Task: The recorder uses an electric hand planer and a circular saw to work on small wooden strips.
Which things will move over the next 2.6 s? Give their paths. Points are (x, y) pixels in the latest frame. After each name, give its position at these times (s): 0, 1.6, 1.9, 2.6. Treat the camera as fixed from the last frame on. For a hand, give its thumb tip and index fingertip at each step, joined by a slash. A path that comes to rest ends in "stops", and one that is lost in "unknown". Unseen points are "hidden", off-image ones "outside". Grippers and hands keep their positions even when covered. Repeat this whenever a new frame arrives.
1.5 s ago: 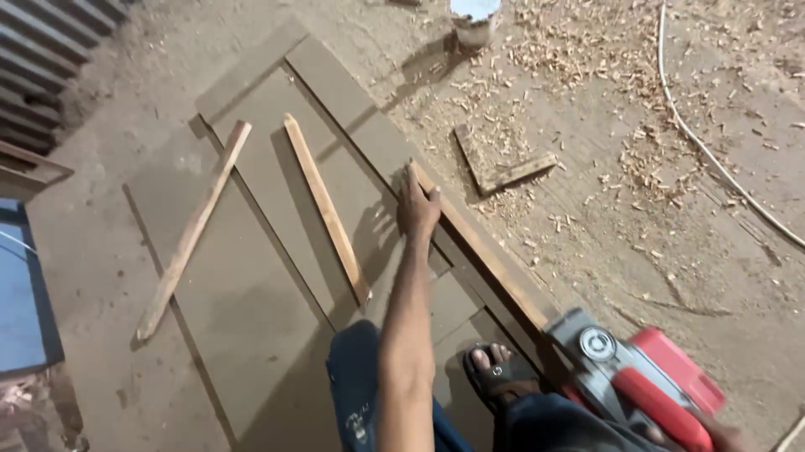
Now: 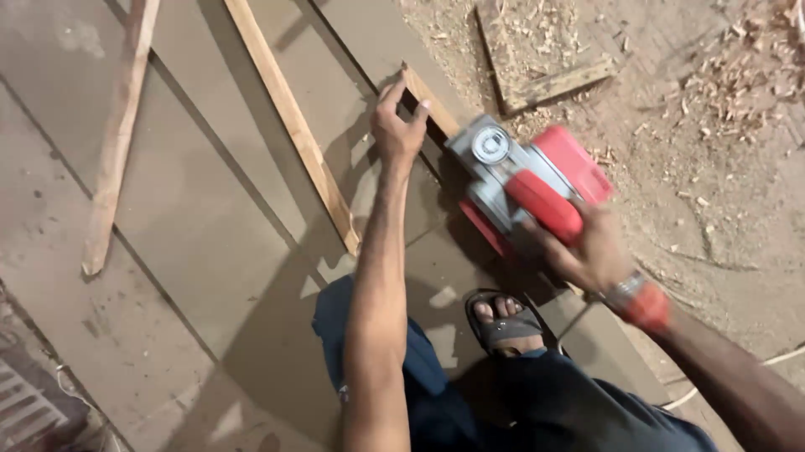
red and grey electric hand planer: (531, 195) hidden (728, 372) (607, 322)
light wooden strip: (440, 117) (489, 178) (475, 174) (467, 173)
left hand: (425, 104)/(401, 75) (496, 182)/(504, 178) (478, 139)/(478, 157) (403, 88)/(384, 67)

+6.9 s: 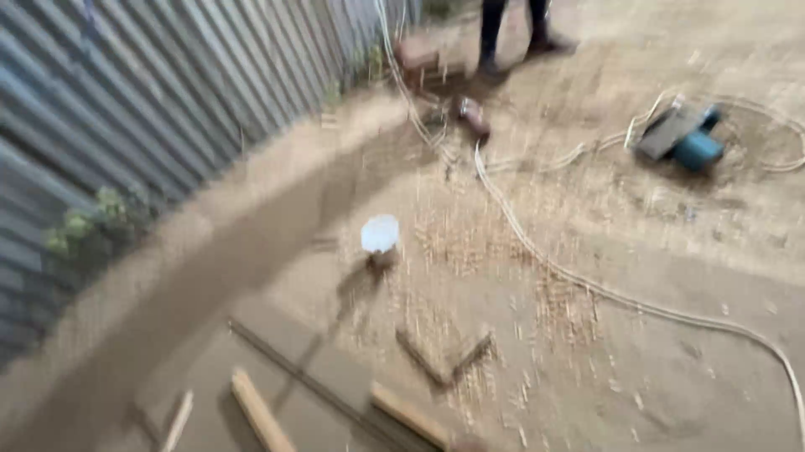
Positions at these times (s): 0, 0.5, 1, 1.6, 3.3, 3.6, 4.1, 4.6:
red and grey electric hand planer: hidden outside outside (475, 403) hidden outside outside (482, 395)
light wooden strip: hidden (497, 422) (487, 420) (417, 385) (455, 368) (477, 412) (479, 409) (421, 381)

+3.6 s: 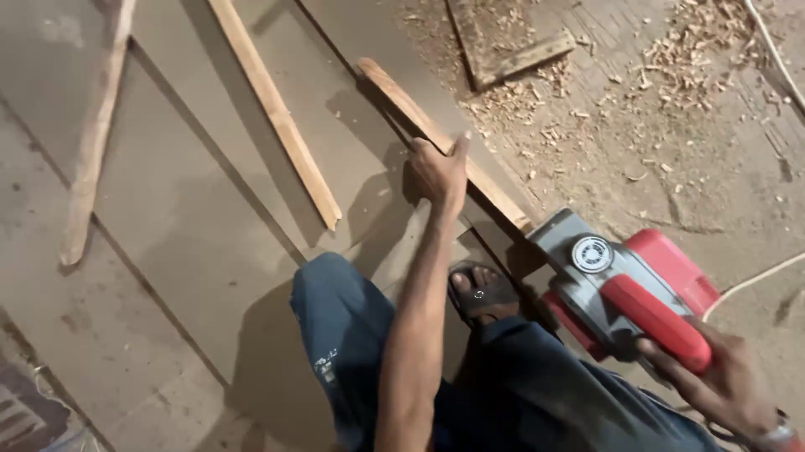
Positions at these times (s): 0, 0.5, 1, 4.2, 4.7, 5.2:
red and grey electric hand planer: (623, 291) (598, 292) (465, 146) hidden hidden (648, 327)
light wooden strip: (449, 151) (454, 151) (397, 94) (375, 90) (371, 88) (425, 133)
left hand: (462, 136)/(429, 143) (394, 74)/(370, 53) (387, 84)/(364, 60) (418, 98)/(376, 80) (452, 151)/(411, 124) (458, 144)/(422, 143)
right hand: (646, 354)/(649, 328) (616, 347)/(629, 337) (465, 183)/(490, 178) unknown

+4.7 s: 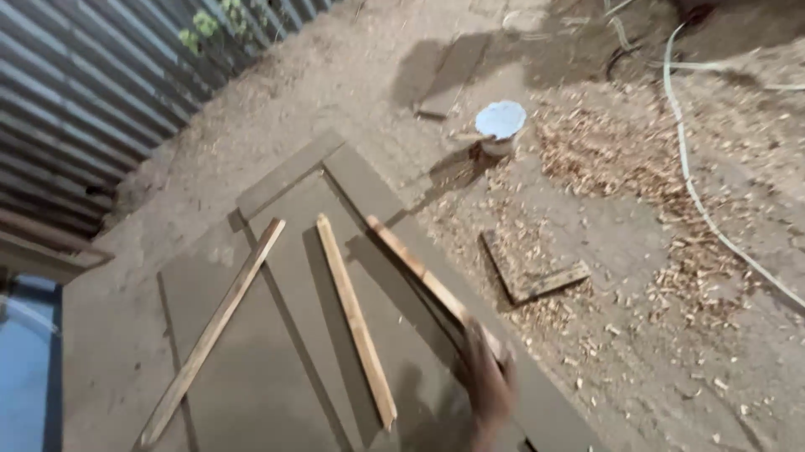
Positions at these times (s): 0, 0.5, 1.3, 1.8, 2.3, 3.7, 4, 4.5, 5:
red and grey electric hand planer: hidden outside outside (500, 355) (487, 341) hidden outside outside outside
light wooden strip: (440, 293) (482, 332) (483, 344) (441, 306) (435, 294) (499, 350) (509, 368) (522, 375) (504, 365)
left hand: (507, 349)/(472, 323) (513, 345)/(480, 340) (448, 295)/(433, 274) (432, 310)/(419, 288) outside (500, 328)/(461, 319) (508, 358)/(481, 344) (512, 352)/(479, 333) (459, 314)/(453, 299)

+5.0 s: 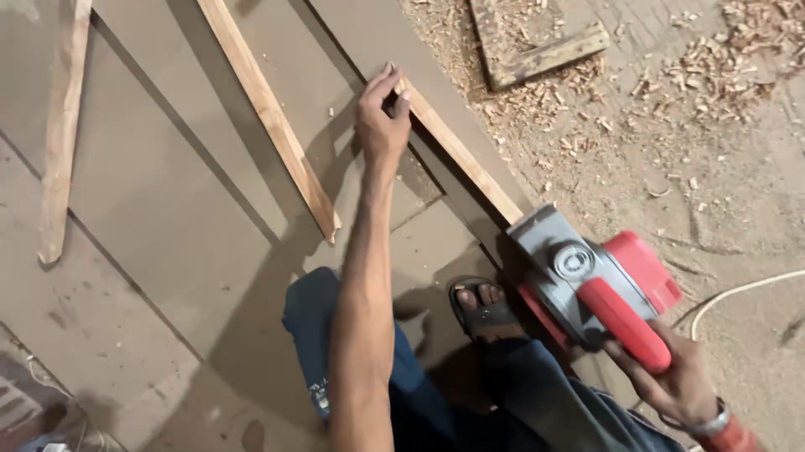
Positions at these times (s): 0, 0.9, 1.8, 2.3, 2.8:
red and grey electric hand planer: (597, 286) (480, 170) (640, 269) (614, 295) (517, 183)
light wooden strip: (463, 157) (406, 104) (474, 177) (469, 144) (428, 104)
left hand: (407, 93)/(398, 69) (529, 310)/(547, 280) (405, 221)/(409, 198) (424, 99)/(418, 78) (408, 115)/(414, 90)
right hand: (612, 351)/(623, 335) (479, 203)/(496, 186) (630, 296)/(627, 254) (633, 356)/(635, 342) (517, 226)/(539, 215)

